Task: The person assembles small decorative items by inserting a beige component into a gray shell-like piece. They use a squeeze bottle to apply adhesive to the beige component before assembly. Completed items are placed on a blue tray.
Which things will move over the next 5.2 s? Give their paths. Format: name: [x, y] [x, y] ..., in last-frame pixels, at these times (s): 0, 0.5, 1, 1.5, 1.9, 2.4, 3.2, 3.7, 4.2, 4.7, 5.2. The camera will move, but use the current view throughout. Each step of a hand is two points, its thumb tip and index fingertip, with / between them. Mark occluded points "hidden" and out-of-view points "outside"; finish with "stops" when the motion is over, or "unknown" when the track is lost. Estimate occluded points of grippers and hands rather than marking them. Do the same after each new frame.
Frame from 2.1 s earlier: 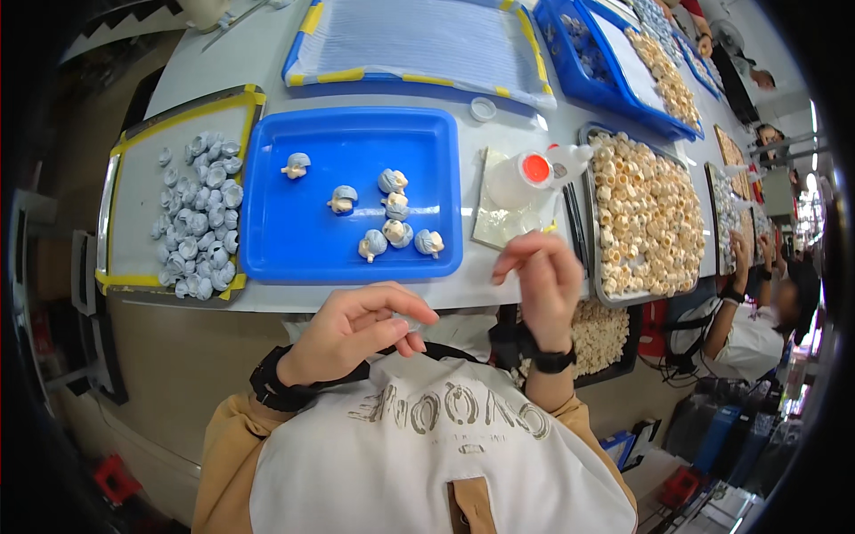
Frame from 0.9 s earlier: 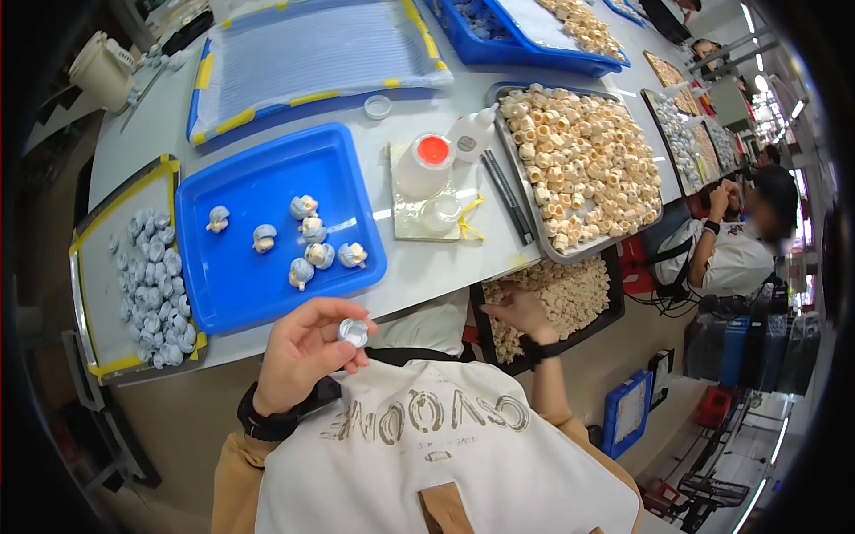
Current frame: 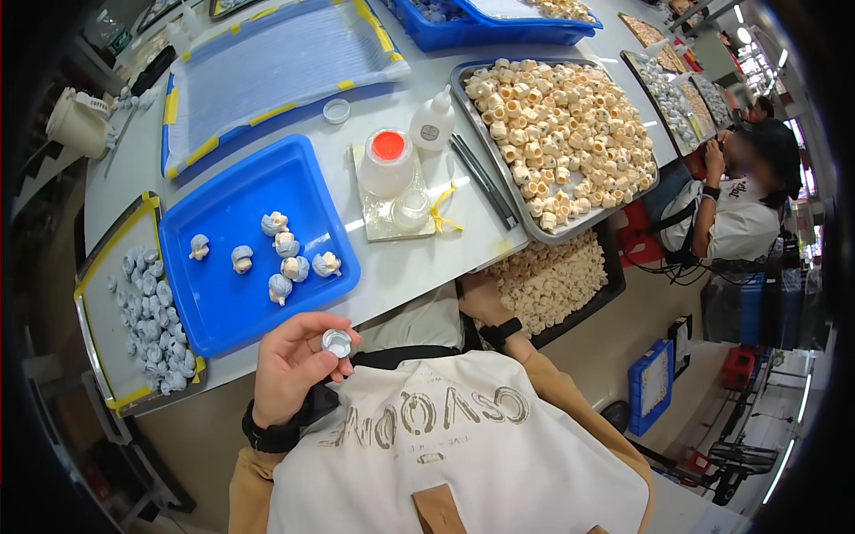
gray shell piece: [337, 343] [330, 340] [334, 348] [326, 344] [339, 347] [358, 346] [306, 340] [338, 356] [337, 351] [336, 346] [330, 353]
beige doll head: hidden hidden hidden hidden hidden hidden hidden hidden hidden [334, 337] [339, 364]
left hand: [332, 355]/[341, 322] [338, 356]/[346, 317] [339, 366]/[343, 324] [314, 349]/[313, 319] [327, 342]/[323, 312] [342, 349]/[340, 317] [309, 356]/[305, 325] [339, 371]/[345, 339] [353, 384]/[354, 345] [354, 368]/[363, 335] [361, 381]/[362, 336]
right hand: [457, 293]/[459, 282] [557, 223]/[546, 214] [569, 176]/[570, 168] [614, 218]/[618, 202] [540, 347]/[521, 339] [510, 329]/[496, 324] [584, 178]/[590, 142] [600, 155]/[600, 135] [349, 384]/[300, 359] [364, 354]/[347, 342] [376, 369]/[349, 354]

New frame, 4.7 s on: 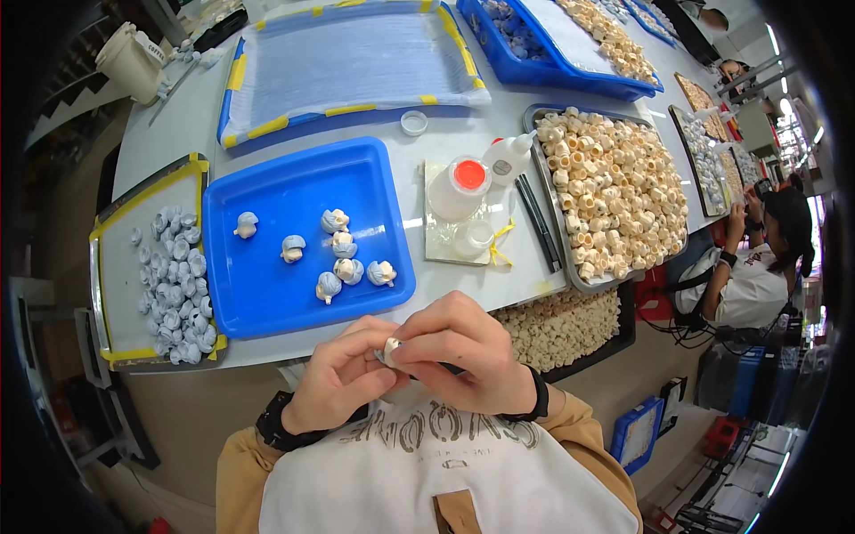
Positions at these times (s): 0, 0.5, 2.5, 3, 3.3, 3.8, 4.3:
gray shell piece: [383, 354] [379, 360] [372, 346] [322, 243] [352, 165] stops
beige doll head: [393, 347] [398, 374] hidden [313, 252] [358, 172] stops
left hand: [390, 377]/[406, 347] [397, 390]/[408, 348] [358, 349]/[351, 306] [320, 288]/[281, 228] [218, 356]/[162, 291] [178, 312]/[160, 300] [156, 302]/[153, 310]
right hand: [406, 366]/[400, 353] [418, 382]/[404, 366] [361, 377]/[361, 314] [638, 251]/[654, 224] [630, 234]/[637, 216] [651, 228]/[664, 209] [659, 243]/[672, 228]

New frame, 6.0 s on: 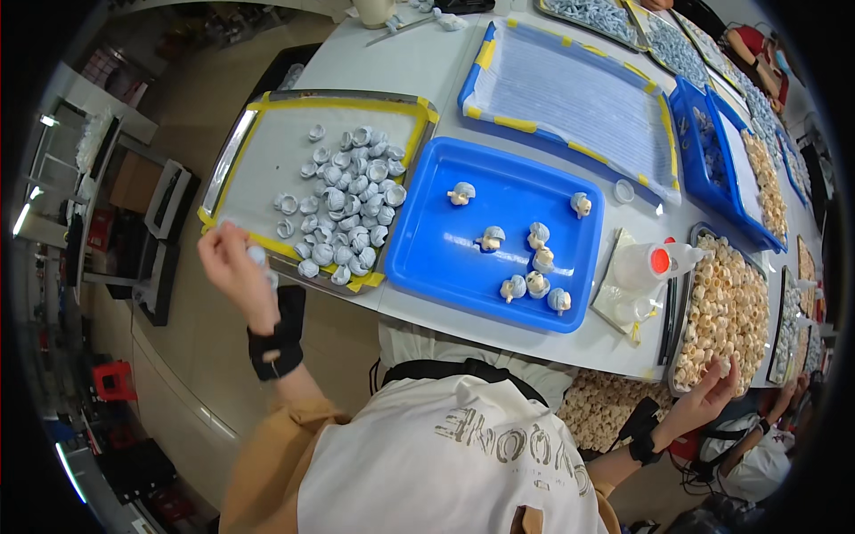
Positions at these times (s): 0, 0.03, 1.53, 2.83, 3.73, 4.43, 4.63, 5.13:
handful of gray shell pieces: [261, 264] [258, 274] [499, 292] [484, 303] [502, 351] [516, 357] [511, 362] [511, 348]
beige doll head: [721, 367] [721, 367] [521, 327] [559, 325] [561, 371] [632, 368] [655, 315] [642, 316]
gray shell piece: hidden hidden hidden [521, 307] [538, 369] [553, 370] [549, 378] [547, 356]
left hand: [226, 225]/[230, 228] [230, 232]/[234, 235] [487, 247]/[528, 273] [515, 313]/[528, 312] [521, 384]/[548, 362] [537, 382]/[556, 358] [528, 384]/[549, 362] [532, 357]/[541, 344]
right hand: [719, 367]/[732, 357] [719, 368]/[731, 358] [503, 345]/[488, 318] [528, 352]/[533, 305] [545, 391]/[572, 363] [617, 378]/[639, 354] [652, 330]/[666, 308] [638, 328]/[651, 312]

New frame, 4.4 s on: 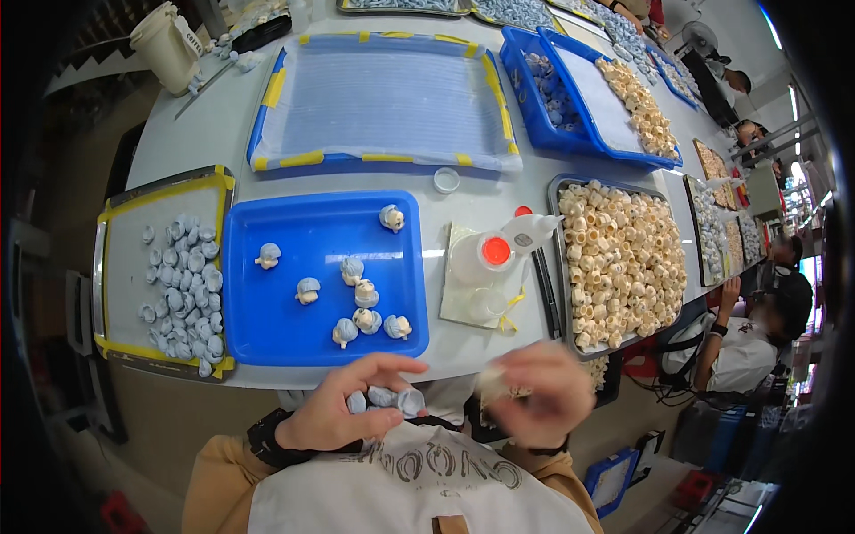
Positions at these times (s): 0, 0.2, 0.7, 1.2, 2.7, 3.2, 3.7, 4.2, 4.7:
handful of gray shell pieces: [373, 398] [369, 404] [360, 393] [375, 380] [295, 358] [350, 377] [385, 380] [386, 385] [376, 381]
beige doll head: [492, 383] [517, 306] [506, 308] [457, 393] [310, 309] [332, 330] stops
gray shell piece: [410, 402] [409, 411] [396, 392] [420, 377] [310, 296] [323, 334] stops
beige doll head: hidden hidden hidden hidden hidden [632, 323] [437, 367] [430, 377] [507, 302]
left hand: [400, 416]/[418, 384] [391, 421]/[411, 390] [381, 399]/[395, 377] [406, 393]/[413, 363] [294, 313]/[342, 329] [360, 378]/[386, 359] [405, 386]/[422, 374] [417, 394]/[427, 384] [403, 371]/[428, 363]
right hand: [486, 390]/[493, 369] [522, 319]/[527, 296] [508, 319]/[515, 302] [455, 398]/[468, 381] [556, 333]/[577, 300] [624, 332]/[634, 320] [439, 390]/[431, 372] [442, 388]/[436, 375] [510, 315]/[513, 296]

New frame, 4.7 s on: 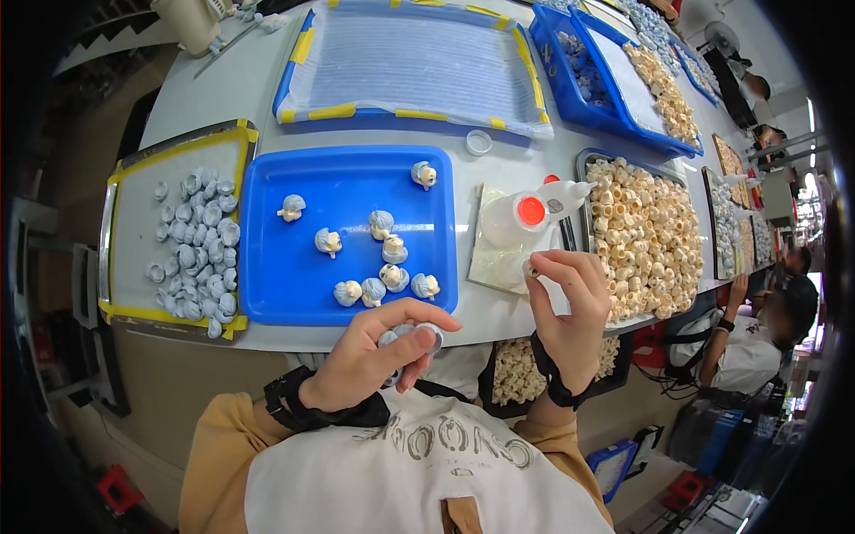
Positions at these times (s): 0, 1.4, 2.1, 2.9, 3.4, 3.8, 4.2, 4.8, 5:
handful of gray shell pieces: [398, 343] [401, 347] [360, 325] [397, 380] [394, 380] [392, 380] [392, 364] [394, 375] [405, 379]
beige doll head: [532, 268] [456, 347] [370, 253] [401, 224] stops
gray shell piece: [429, 338] [454, 360] [375, 268] [401, 213] stops
beige doll head: hidden hidden hidden [630, 293] [477, 351] [546, 302] [548, 277] [536, 271] [535, 267]
gray shell piece: hidden hidden hidden hidden [425, 336] [413, 340] [416, 327] [428, 354] [442, 354]
left hand: [429, 331]/[453, 326] [440, 343]/[446, 355] [353, 266]/[406, 279] [431, 351]/[454, 366] [437, 352]/[453, 336] [426, 335]/[443, 332] [414, 325]/[447, 317] [420, 347]/[453, 347] [429, 344]/[465, 339]
right hand: [536, 281]/[541, 260] [434, 377]/[454, 328] [586, 303]/[609, 266] [625, 308]/[639, 290] [462, 366]/[474, 331] [527, 312]/[545, 282] [542, 288]/[551, 260] [535, 283]/[539, 255] [533, 279]/[540, 252]

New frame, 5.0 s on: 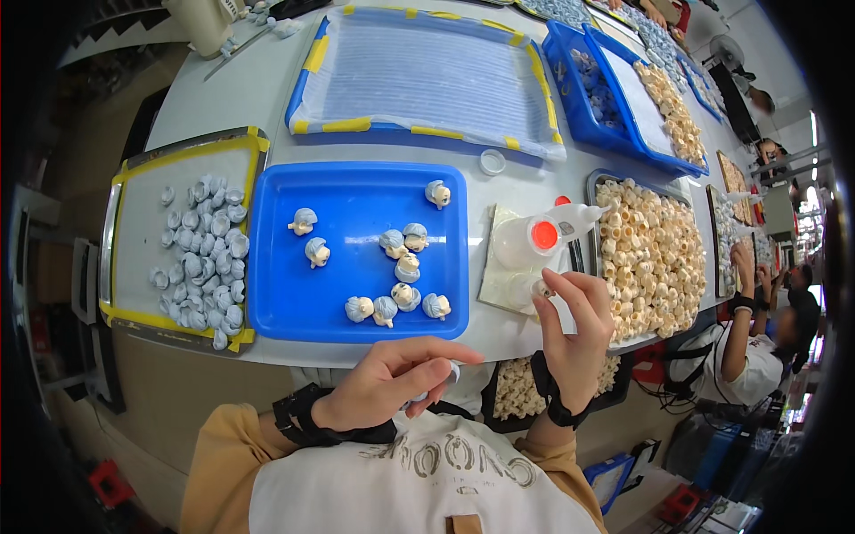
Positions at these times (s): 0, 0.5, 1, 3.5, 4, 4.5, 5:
handful of gray shell pieces: [415, 398] [413, 379] [411, 360] [356, 331] [364, 357] [357, 349] [380, 377]
beige doll head: [544, 287] [544, 296] [474, 368] [357, 221] stops
gray shell piece: [450, 372] [450, 353] [449, 357] [366, 222] stops
left hand: [440, 364]/[475, 359] [444, 361]/[465, 334] [440, 362]/[453, 344] [328, 289]/[371, 273] [363, 311]/[398, 326] [357, 305]/[384, 320] [374, 409]/[411, 352]
right hand: [542, 300]/[551, 274] [544, 309]/[559, 287] [468, 385]/[488, 356] unknown

